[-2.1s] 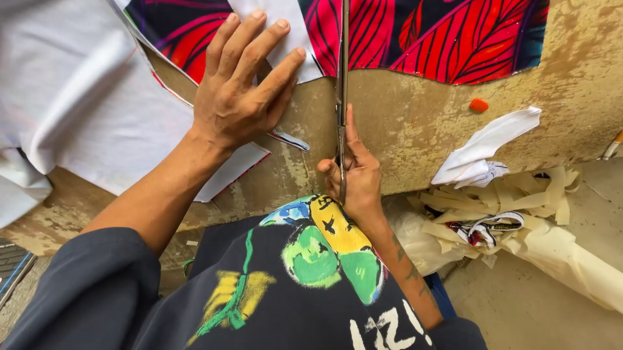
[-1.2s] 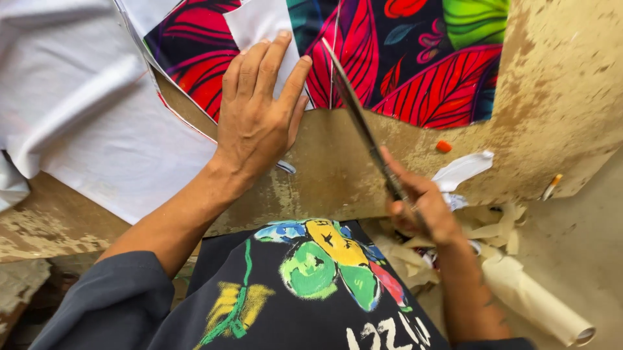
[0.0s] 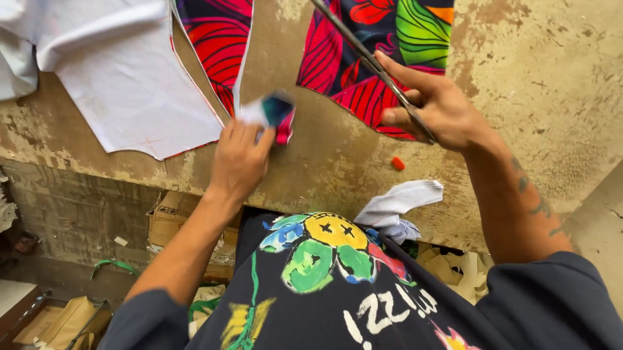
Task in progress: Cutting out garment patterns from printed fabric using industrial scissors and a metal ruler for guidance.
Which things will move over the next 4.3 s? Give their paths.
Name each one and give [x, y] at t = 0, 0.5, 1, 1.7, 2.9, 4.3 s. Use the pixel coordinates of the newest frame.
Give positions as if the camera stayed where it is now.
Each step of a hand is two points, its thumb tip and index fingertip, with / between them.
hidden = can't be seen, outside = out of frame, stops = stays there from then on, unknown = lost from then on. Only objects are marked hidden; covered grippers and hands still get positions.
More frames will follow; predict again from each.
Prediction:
large metal scissors: [382, 72] [531, 112] [510, 107] stops
colorful leaf-print sleeve piece: [380, 53] [380, 53] [380, 53] [317, 180] outside [312, 4]
red leaf-print offcut with white end: [216, 44] [216, 44] [216, 44] [216, 44] [216, 44] [416, 224]
white fabric scrap: [399, 206] [399, 206] [384, 212] hidden hidden hidden
left hand: [260, 136]/[269, 132] [228, 242]/[226, 234] outside [299, 190]/[284, 157] outside [243, 56]/[221, 6]
right hand: [383, 117]/[378, 54] [503, 99]/[556, 75] [366, 233]/[374, 222] [318, 206]/[325, 197] [433, 11]/outside [407, 215]/[424, 222]

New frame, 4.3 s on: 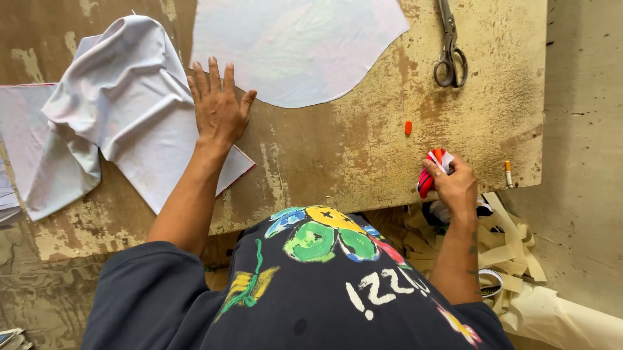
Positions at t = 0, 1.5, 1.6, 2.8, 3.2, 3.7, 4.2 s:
colorful leaf-print sleeve piece: [292, 47] hidden outside [307, 31] stops
red leaf-print offcut with white end: [435, 170] [421, 120] stops
white shirt panel: [122, 117] [122, 117] [122, 117] [122, 117] [142, 140] [194, 122] [208, 140]

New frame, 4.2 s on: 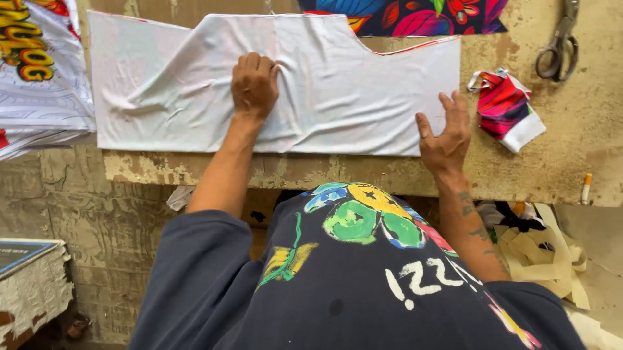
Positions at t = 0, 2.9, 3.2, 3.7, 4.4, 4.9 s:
colorful leaf-print sleeve piece: [409, 16] [409, 16] outside outside hidden hidden
white shirt panel: [277, 89] outside outside hidden hidden hidden
printed shirt panel with yellow lettering: [39, 73] [217, 65] [219, 94] [276, 110] [272, 52] [262, 110]
left hand: [275, 70]/[268, 71] [202, 31]/[193, 25] [242, 70]/[236, 62] [330, 120]/[332, 101] [169, 125]/[122, 65] [258, 140]/[222, 112]
right hand: [420, 116]/[442, 96] outside outside [341, 129]/[348, 105] [410, 121]/[431, 97] [371, 155]/[394, 118]

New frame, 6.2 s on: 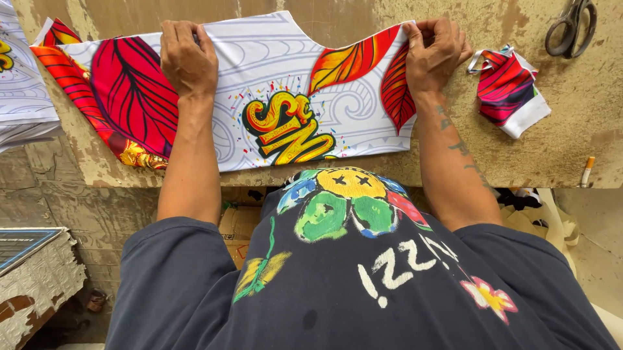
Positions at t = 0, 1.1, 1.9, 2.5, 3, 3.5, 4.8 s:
red leaf-print offcut with white end: [508, 92] [508, 92] [494, 103] [615, 56] [615, 56] [615, 56] hidden
orange tailor's chalk: hidden hidden hidden [493, 105] [511, 121] hidden [394, 148]
printed shirt panel with yellow lettering: [238, 95] [237, 45] [236, 87] stops
metal ruler: hidden hidden hidden hidden outside [390, 135] [340, 126]
left hand: [198, 29]/[196, 34] [366, 102]/[375, 64] outside unknown
right hand: [407, 21]/[418, 31] [466, 124]/[501, 111] [532, 54]/[571, 29] [560, 88]/[586, 80] [495, 115]/[501, 110] [442, 105]/[439, 119] [390, 149]/[392, 152]

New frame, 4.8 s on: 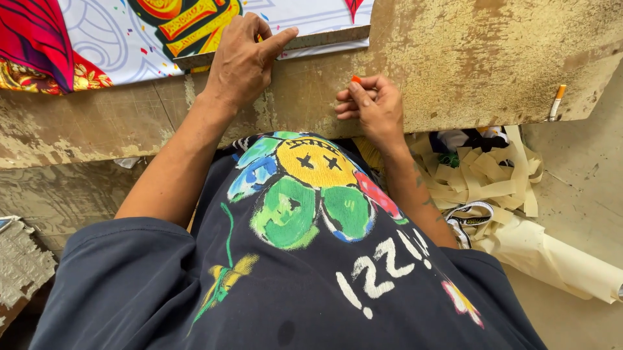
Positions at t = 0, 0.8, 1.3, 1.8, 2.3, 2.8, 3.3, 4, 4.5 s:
orange tailor's chalk: [356, 81] [313, 48] [320, 104] [358, 62] [320, 39] [317, 50] [324, 21] [317, 48] [321, 24]
metal ruler: [277, 48] [262, 40] [264, 38] [135, 23] stops
right hand: [352, 83]/[355, 87] [313, 52]/[319, 60] [322, 105]/[334, 108] [360, 67]/[358, 60] [319, 28]/[330, 29] [319, 40]/[328, 41] [324, 10]/[330, 23] [318, 42]/[328, 41] [321, 15]/[331, 20]

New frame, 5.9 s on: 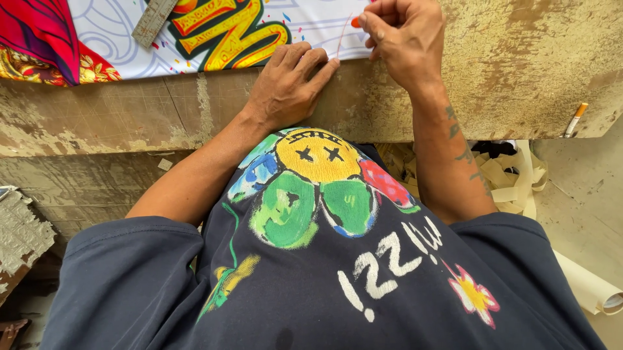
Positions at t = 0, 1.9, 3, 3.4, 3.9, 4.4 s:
large metal scissors: hidden hidden [339, 169] [336, 155] stops
orange tailor's chalk: [356, 22] [485, 27] hidden hidden hidden hidden
left hand: [323, 70]/[335, 58] [248, 55]/[248, 42] [289, 56]/[297, 44] [291, 54]/[298, 42] [289, 50]/[298, 40] [289, 49]/[298, 39]

